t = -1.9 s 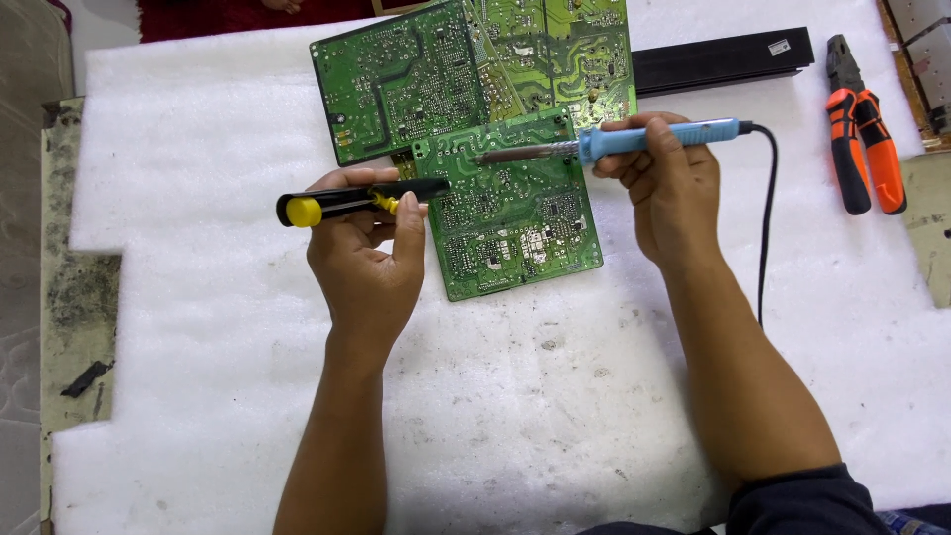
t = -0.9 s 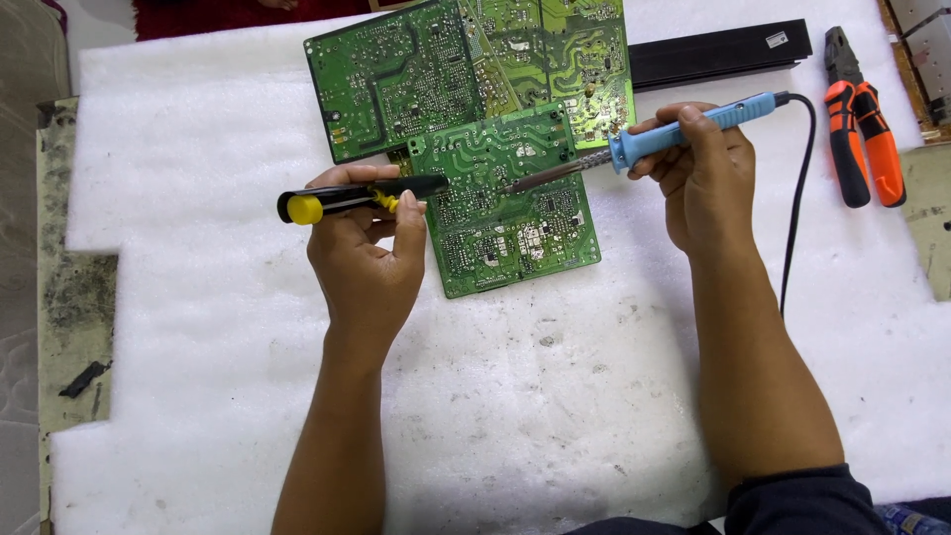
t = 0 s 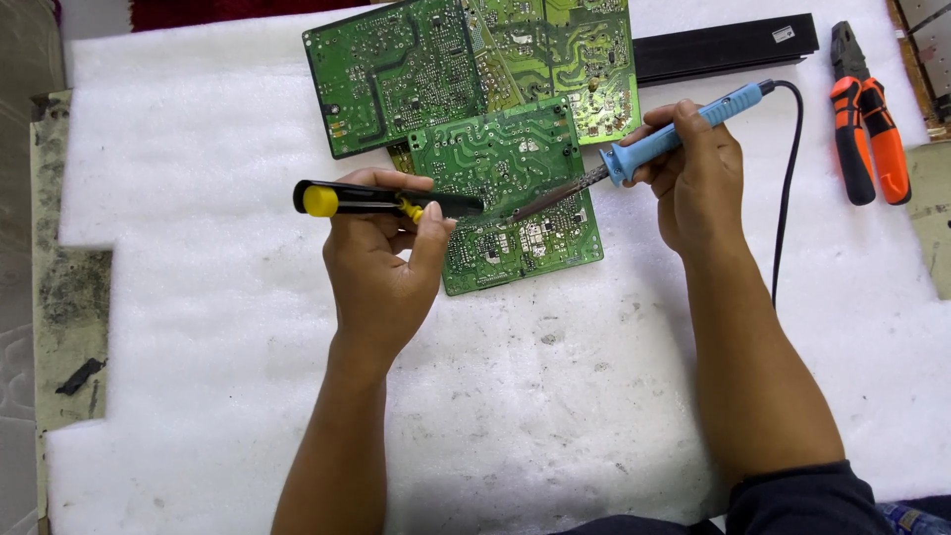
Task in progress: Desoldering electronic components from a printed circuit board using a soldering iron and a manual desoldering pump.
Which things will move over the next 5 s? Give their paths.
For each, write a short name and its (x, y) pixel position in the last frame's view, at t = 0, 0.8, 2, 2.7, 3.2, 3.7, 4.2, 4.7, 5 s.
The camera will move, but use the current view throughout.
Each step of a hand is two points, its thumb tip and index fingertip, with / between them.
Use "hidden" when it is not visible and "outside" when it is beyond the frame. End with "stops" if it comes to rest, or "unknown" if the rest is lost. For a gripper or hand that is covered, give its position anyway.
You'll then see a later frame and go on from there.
blue soldering iron: (639, 153) (647, 153) (573, 176) (592, 194) (598, 187) (570, 203) (567, 205) (559, 234) (554, 253)
black and yellow desoldering pump: (395, 201) (401, 207) (348, 198) (365, 202) (373, 204) stops
left hand: (431, 210)/(399, 183) (443, 219)/(409, 196) (389, 205)/(354, 185) (405, 212)/(369, 187) (414, 216)/(380, 187) (405, 218)/(372, 192) (404, 218)/(375, 192) (406, 216)/(378, 193) (412, 216)/(381, 194)
right hand: (689, 107)/(652, 120) (697, 101)/(661, 117) (616, 133)/(585, 152) (620, 155)/(597, 159) (629, 149)/(606, 152) (598, 165)/(578, 171) (595, 168)/(574, 175) (577, 215)/(559, 203) (563, 246)/(550, 233)

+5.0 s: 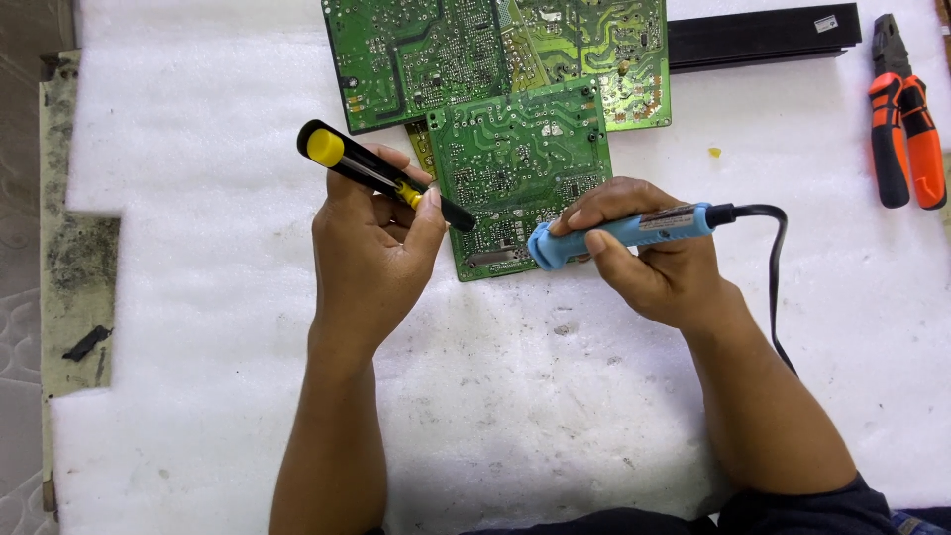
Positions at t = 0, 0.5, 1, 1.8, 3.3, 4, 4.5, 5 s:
blue soldering iron: (580, 241) (596, 197) (683, 166) (733, 154) (751, 160) (761, 137) (727, 126) (717, 121)
black and yellow desoldering pump: (394, 183) (393, 183) (411, 192) (479, 212) (482, 213) (473, 207) (452, 185) (440, 185)
left hand: (434, 195)/(404, 171) (433, 197)/(403, 172) (453, 207)/(424, 181) (518, 231)/(495, 202) (519, 235)/(497, 202) (511, 223)/(488, 199) (488, 196)/(466, 170) (479, 192)/(457, 171)
right hand: (590, 234)/(577, 220) (623, 156)/(604, 176) (720, 119)/(694, 132) (782, 103)/(748, 116) (795, 105)/(763, 119) (812, 69)/(776, 100) (796, 71)/(756, 96) (781, 73)/(742, 92)

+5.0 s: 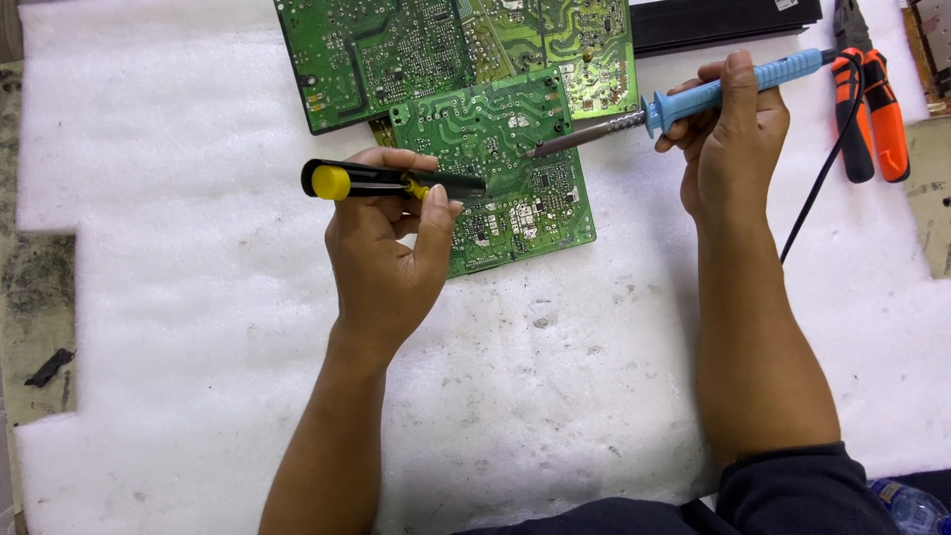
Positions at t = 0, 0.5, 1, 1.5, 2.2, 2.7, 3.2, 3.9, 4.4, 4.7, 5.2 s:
blue soldering iron: (682, 106) (685, 102) (678, 104) (716, 89) (723, 87) (708, 92) (654, 98) (591, 123) (563, 144) (608, 137) (609, 131)
black and yellow desoldering pump: (401, 183) (402, 182) (411, 183) (412, 186) (401, 178) (399, 180) (330, 163) (277, 157) (279, 155) (298, 158) (315, 163)
left hand: (442, 189)/(417, 168) (445, 192)/(421, 169) (454, 195)/(424, 172) (456, 195)/(432, 168) (446, 187)/(422, 160) (441, 188)/(423, 163) (373, 161)/(339, 145) (316, 152)/(268, 132) (314, 148)/(268, 131) (343, 157)/(292, 132) (361, 163)/(312, 136)
right hand: (741, 54)/(706, 75) (747, 54)/(710, 72) (723, 57)/(696, 85) (785, 51)/(747, 68) (792, 50)/(754, 66) (774, 51)/(737, 70) (714, 63)/(681, 78) (638, 98)/(620, 100) (609, 120)/(589, 122) (645, 104)/(626, 114) (649, 103)/(628, 113)

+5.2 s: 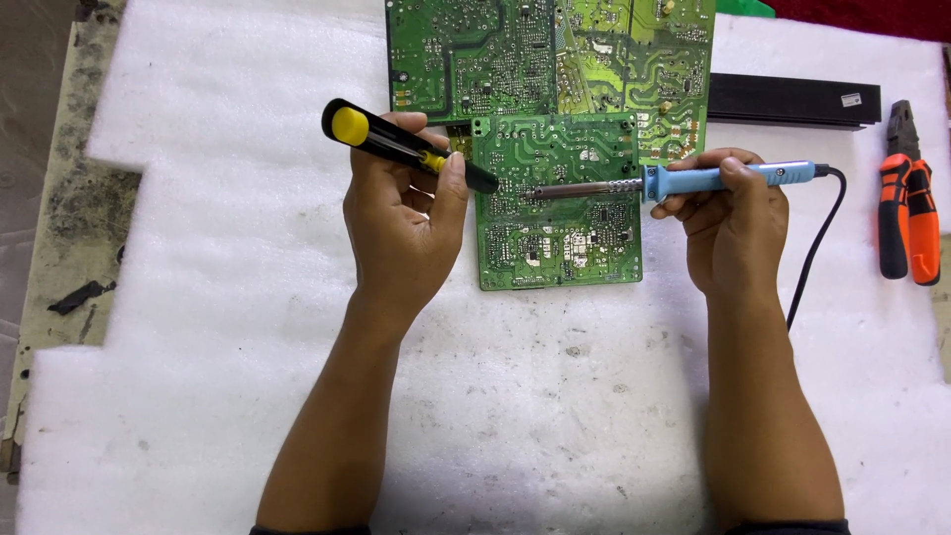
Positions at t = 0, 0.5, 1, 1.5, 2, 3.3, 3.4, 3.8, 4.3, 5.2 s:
blue soldering iron: (679, 181) (697, 167) (746, 158) (772, 154) (753, 170) (742, 177) (742, 173) (737, 166) (723, 171) (716, 177)
black and yellow desoldering pump: (418, 155) (429, 156) (444, 158) (483, 176) (473, 169) (469, 170) (465, 167) (445, 156) (428, 144) (435, 149)
left hand: (458, 164)/(423, 130) (467, 166)/(435, 133) (457, 149)/(430, 127) (459, 155)/(455, 150) (453, 150)/(446, 145) (456, 149)/(442, 141) (454, 149)/(440, 138) (431, 136)/(416, 131) (436, 138)/(404, 114) (435, 139)/(407, 98)
right hand: (723, 164)/(701, 169) (742, 158)/(727, 155) (792, 155)/(777, 146) (823, 142)/(806, 144) (806, 157)/(786, 151) (812, 141)/(783, 156) (812, 139)/(786, 155) (808, 138)/(777, 153) (791, 138)/(758, 151) (785, 142)/(753, 155)

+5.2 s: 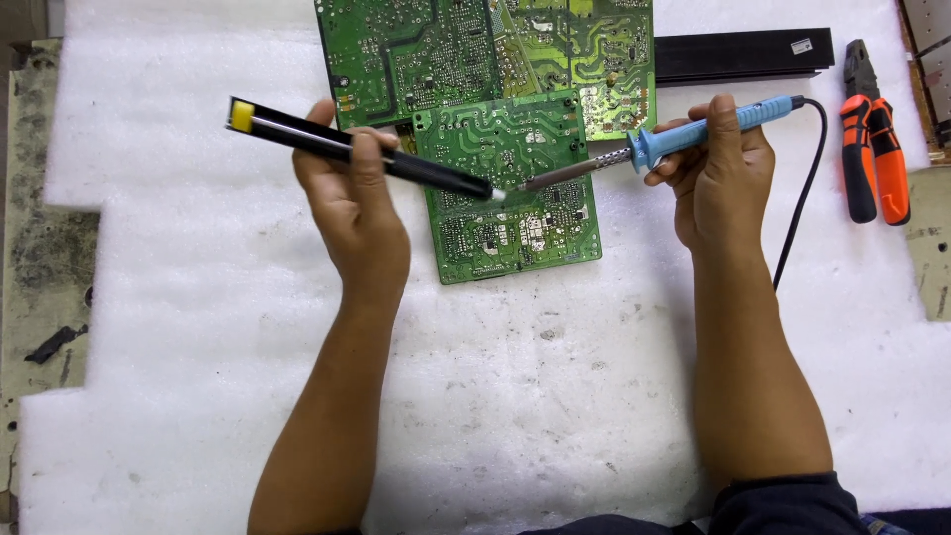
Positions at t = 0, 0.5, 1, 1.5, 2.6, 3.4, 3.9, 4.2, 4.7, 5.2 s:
blue soldering iron: (664, 143) (682, 131) (684, 132) (676, 141) (659, 150) (651, 156) (642, 153) (663, 142) (635, 159) (613, 168)
black and yellow desoldering pump: (367, 153) (322, 168) (375, 159) (409, 202) (361, 169) (375, 176) (432, 175) (371, 184) (361, 216) (375, 207)
left hand: (363, 143)/(331, 105) (317, 161)/(322, 133) (390, 154)/(382, 104) (391, 189)/(440, 194) (325, 160)/(392, 169) (329, 166)/(404, 175) (470, 188)/(470, 163) (348, 225)/(412, 178) (297, 197)/(394, 248) (368, 184)/(374, 162)
right hand: (724, 98)/(697, 115) (751, 88)/(718, 105) (752, 87)/(723, 97) (746, 102)/(726, 101) (722, 104)/(695, 112) (707, 107)/(682, 117) (702, 113)/(680, 119) (727, 106)/(699, 112) (691, 115)/(671, 127) (663, 131)/(644, 137)

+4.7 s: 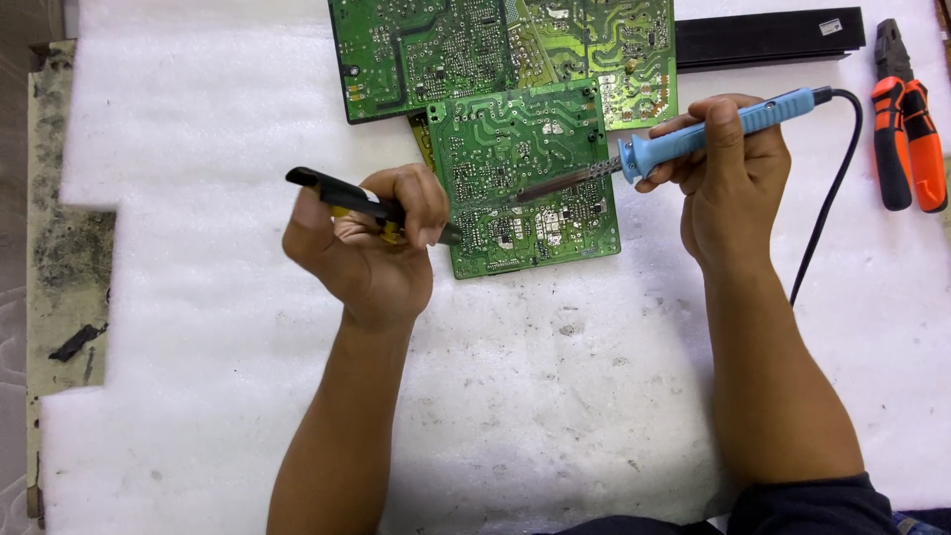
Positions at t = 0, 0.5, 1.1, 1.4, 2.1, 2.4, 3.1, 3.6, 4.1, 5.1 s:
blue soldering iron: (660, 149) (636, 159) (648, 141) (655, 139) (656, 143) (658, 142) (658, 137) (682, 124) (675, 125) (642, 127)
black and yellow desoldering pump: (380, 210) (393, 201) (411, 219) (437, 196) (438, 178) (457, 173) (484, 137) (544, 157) (456, 129) (497, 94)
left hand: (316, 191)/(414, 242) (385, 178)/(392, 155) (393, 199)/(434, 199) (435, 202)/(467, 183) (405, 172)/(475, 209) (426, 156)/(507, 192) (489, 125)/(523, 140) (551, 155)/(542, 159) (412, 107)/(490, 117) (511, 134)/(516, 71)
right hand: (720, 101)/(698, 114) (690, 118)/(669, 126) (709, 111)/(682, 119) (719, 106)/(691, 114) (712, 121)/(698, 115) (715, 121)/(702, 113) (711, 118)/(699, 109) (744, 106)/(726, 104) (749, 101)/(713, 105) (686, 106)/(654, 133)

